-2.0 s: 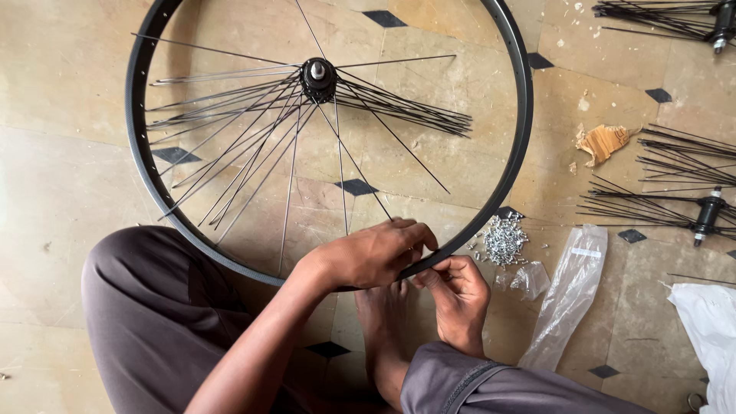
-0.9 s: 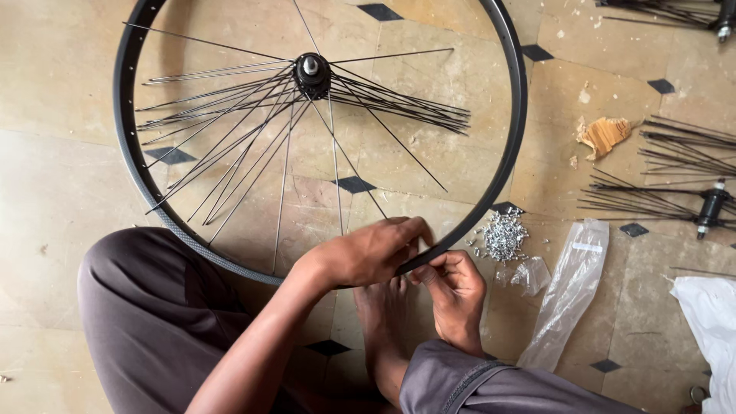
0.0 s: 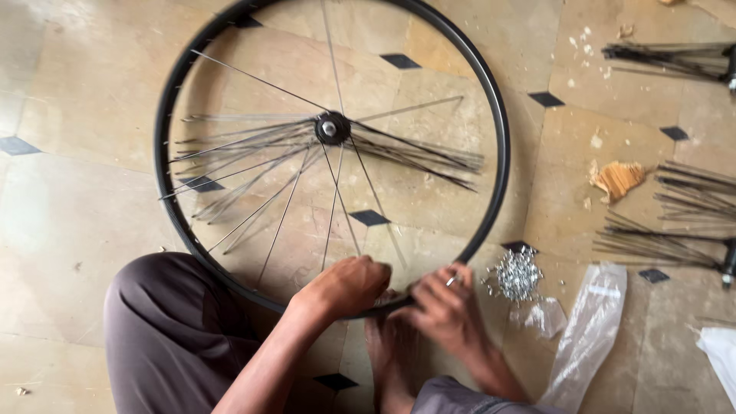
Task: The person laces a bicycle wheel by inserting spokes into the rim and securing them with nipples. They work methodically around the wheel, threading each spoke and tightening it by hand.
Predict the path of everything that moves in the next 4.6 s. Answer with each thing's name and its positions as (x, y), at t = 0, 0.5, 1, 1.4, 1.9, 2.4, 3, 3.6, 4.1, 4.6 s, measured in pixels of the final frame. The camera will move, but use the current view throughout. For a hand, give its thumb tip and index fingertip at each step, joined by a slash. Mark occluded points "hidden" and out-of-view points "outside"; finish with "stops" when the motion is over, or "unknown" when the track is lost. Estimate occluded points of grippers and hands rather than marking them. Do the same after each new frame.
left hand: (386, 291)/(378, 286) (372, 217)/(378, 195) (372, 162)/(381, 179) (439, 260)/(443, 239) (405, 277)/(416, 274) (405, 286)/(409, 270) (408, 291)/(415, 278) (407, 293)/(415, 281) (407, 290)/(415, 287) (404, 297)/(412, 288)
right hand: (393, 311)/(412, 294) (389, 264)/(403, 245) (473, 211)/(477, 200) (487, 269)/(486, 260) (482, 284)/(483, 278) (419, 325)/(433, 313) (417, 318)/(448, 298) (413, 313)/(440, 301) (418, 313)/(438, 311) (415, 316)/(420, 311)

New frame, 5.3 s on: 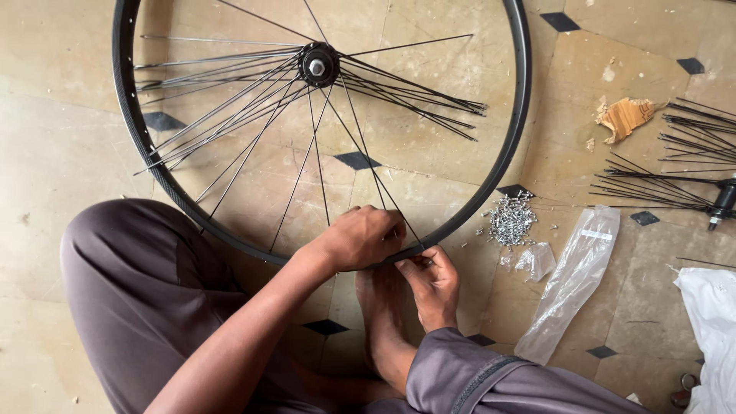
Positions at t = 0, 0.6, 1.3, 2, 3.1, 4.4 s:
black bicycle wheel with hub and spokes: (321, 69) (330, 64) (328, 64) (326, 64) (307, 73) (315, 74)
left hand: (397, 240)/(396, 233) (418, 243)/(422, 230) (419, 239)/(419, 211) (416, 234)/(411, 213) (431, 203)/(433, 217) (431, 199)/(434, 209)
right hand: (399, 261)/(407, 252) (423, 260)/(429, 252) (423, 258)/(429, 252) (420, 258)/(426, 253) (481, 215)/(486, 212) (451, 234)/(479, 216)

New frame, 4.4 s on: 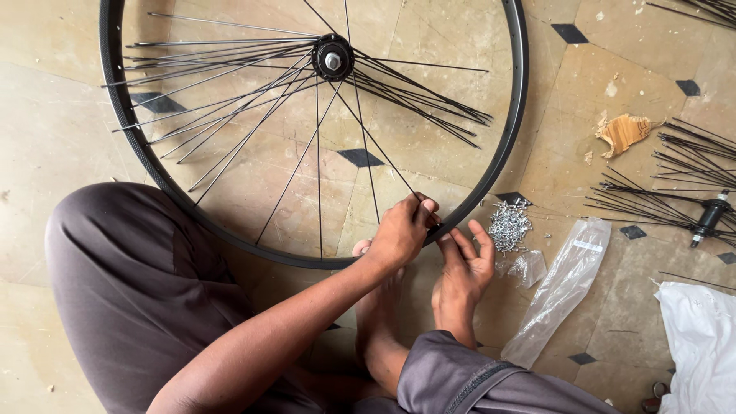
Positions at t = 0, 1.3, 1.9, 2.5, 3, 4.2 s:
black bicycle wheel with hub and spokes: (320, 64) (331, 74) (330, 78) (317, 73) (315, 70) (327, 67)
left hand: (428, 201)/(430, 210) (429, 224)/(435, 208) (433, 224)/(440, 203) (437, 221)/(439, 199) (438, 227)/(434, 200) (382, 152)/(376, 137)
right hand: (445, 236)/(473, 220) (441, 234)/(448, 223) (441, 234)/(444, 226) (434, 239)/(440, 229) (445, 232)/(450, 208) (428, 140)/(415, 117)

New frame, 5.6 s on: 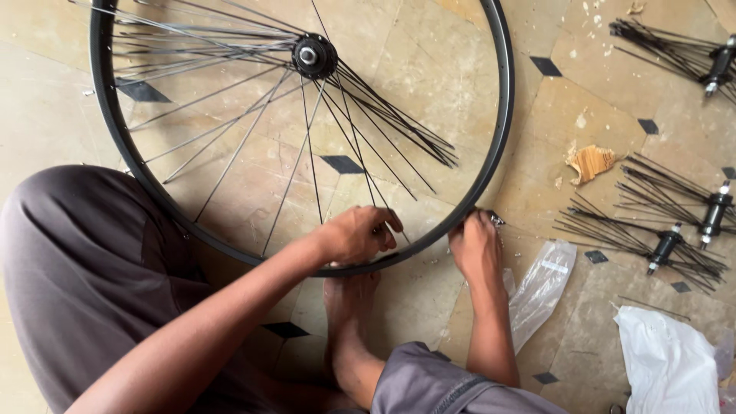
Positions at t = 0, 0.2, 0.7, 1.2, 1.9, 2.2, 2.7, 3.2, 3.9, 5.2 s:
left hand: (383, 235)/(397, 230) (379, 243)/(392, 229) (388, 244)/(397, 233) (390, 244)/(398, 237) (389, 241)/(398, 236) (394, 248)/(394, 241) (394, 249)/(392, 231) (386, 243)/(395, 236) (386, 252)/(393, 244) (388, 254)/(397, 242)
right hand: (454, 222)/(461, 212) (437, 247)/(444, 232) (399, 275)/(401, 267) (397, 271)/(402, 263) (394, 266)/(401, 262) (396, 266)/(404, 261) (394, 269)/(401, 262) stops

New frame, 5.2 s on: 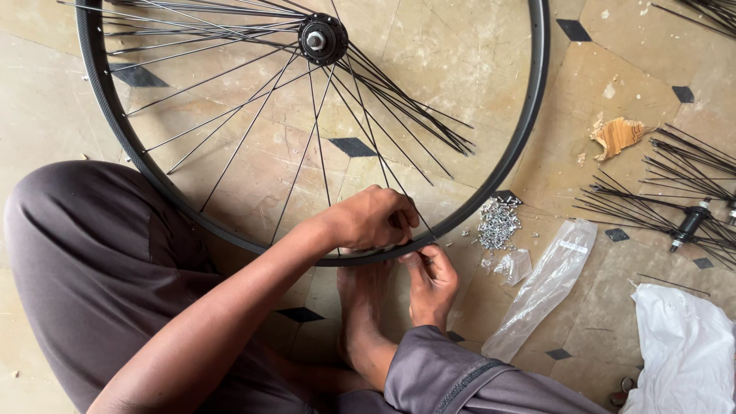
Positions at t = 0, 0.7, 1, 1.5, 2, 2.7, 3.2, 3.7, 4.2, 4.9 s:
left hand: (400, 237)/(409, 225) (406, 231)/(404, 216) (407, 237)/(410, 223) (407, 234)/(412, 219) (394, 237)/(392, 232) (389, 240)/(381, 233) (420, 210)/(416, 223) (423, 217)/(419, 232) (401, 224)/(396, 240) (401, 223)/(395, 238)
right hand: (408, 250)/(410, 247) (406, 255)/(413, 246) (405, 255)/(413, 248) (403, 256)/(411, 247) (401, 253)/(406, 245) (452, 246)/(455, 242) (432, 243)/(439, 238) (427, 253)/(470, 231) (402, 258)/(445, 225) (404, 253)/(456, 235)

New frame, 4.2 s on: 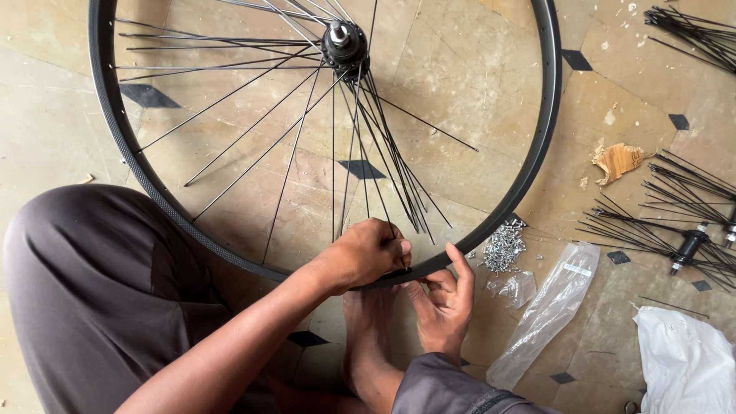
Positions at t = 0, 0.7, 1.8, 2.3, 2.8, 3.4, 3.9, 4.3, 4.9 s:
black bicycle wheel with hub and spokes: (330, 60) (329, 60) (340, 57) (340, 59) (340, 60) (350, 58) (354, 56) (348, 58) (343, 61)
left hand: (406, 246)/(401, 261) (407, 244)/(400, 259) (409, 243)/(420, 240) (419, 274)/(423, 247) (417, 273)/(427, 252) (430, 280)/(447, 257) (430, 278)/(453, 255) (434, 259)/(432, 241) (418, 263)/(427, 244)
right hand: (407, 280)/(449, 246) (409, 274)/(461, 256) (420, 281)/(426, 266) (420, 285)/(428, 272) (420, 285)/(428, 269) (422, 291)/(431, 280) (424, 283)/(432, 271) (421, 286)/(426, 275) (415, 288)/(422, 277)

